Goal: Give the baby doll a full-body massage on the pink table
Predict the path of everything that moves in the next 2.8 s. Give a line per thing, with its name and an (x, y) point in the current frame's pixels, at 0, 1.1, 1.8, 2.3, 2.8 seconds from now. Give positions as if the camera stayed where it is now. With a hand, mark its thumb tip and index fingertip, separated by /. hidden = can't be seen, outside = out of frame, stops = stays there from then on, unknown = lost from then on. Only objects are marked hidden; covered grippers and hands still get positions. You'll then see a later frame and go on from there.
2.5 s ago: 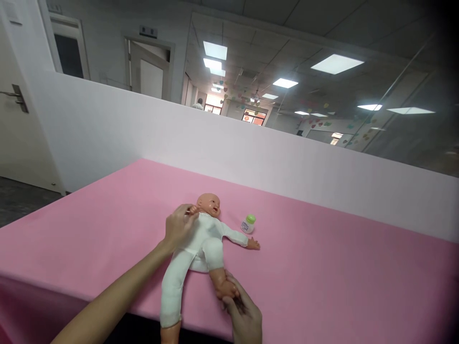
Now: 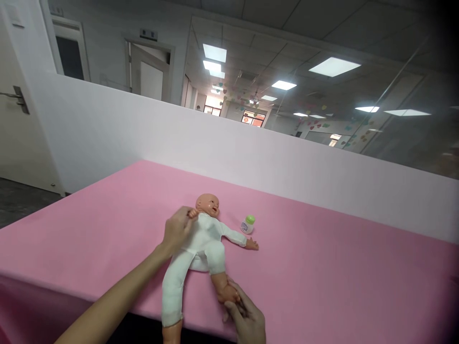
left hand: (193, 216)/(193, 215) (181, 208)/(180, 207) (171, 200)/(170, 201) (155, 207)/(151, 209) (155, 210)/(148, 211)
right hand: (226, 295)/(226, 279) (231, 308)/(231, 293) (233, 302)/(231, 288) unknown

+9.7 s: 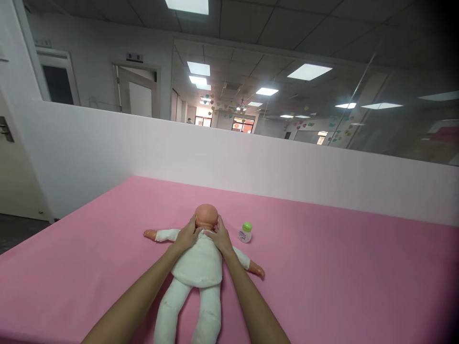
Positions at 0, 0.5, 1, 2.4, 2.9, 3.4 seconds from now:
left hand: (200, 227)/(197, 215) (201, 228)/(205, 216) (210, 239)/(202, 216) (234, 221)/(242, 225) unknown

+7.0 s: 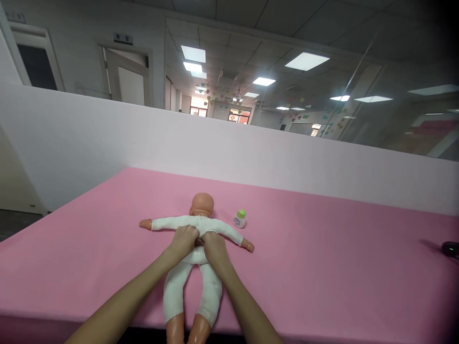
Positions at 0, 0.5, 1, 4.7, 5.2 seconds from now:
left hand: (197, 237)/(195, 245) (193, 252)/(194, 260) (194, 220)/(197, 224) unknown

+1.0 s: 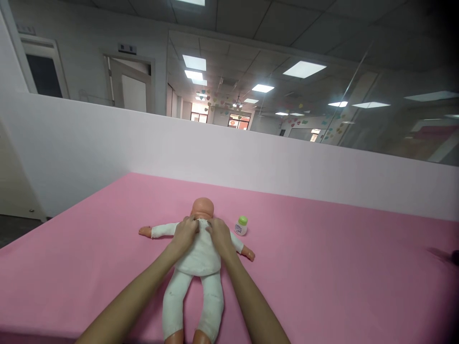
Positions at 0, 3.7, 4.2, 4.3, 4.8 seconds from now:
right hand: (210, 228)/(207, 231) (207, 235)/(203, 234) (206, 227)/(203, 230) (206, 227)/(203, 230) (203, 234)/(201, 240)

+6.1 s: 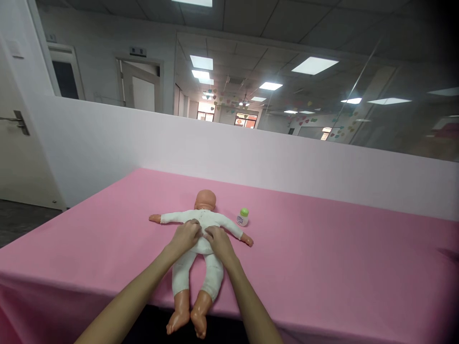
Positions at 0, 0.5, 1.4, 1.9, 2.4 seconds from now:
left hand: (199, 230)/(200, 235) (198, 231)/(198, 238) (197, 243)/(197, 248) (205, 210)/(199, 200) (209, 204)/(196, 198)
right hand: (207, 233)/(204, 237) (207, 233)/(203, 239) (208, 242)/(204, 250) (219, 220)/(214, 226) unknown

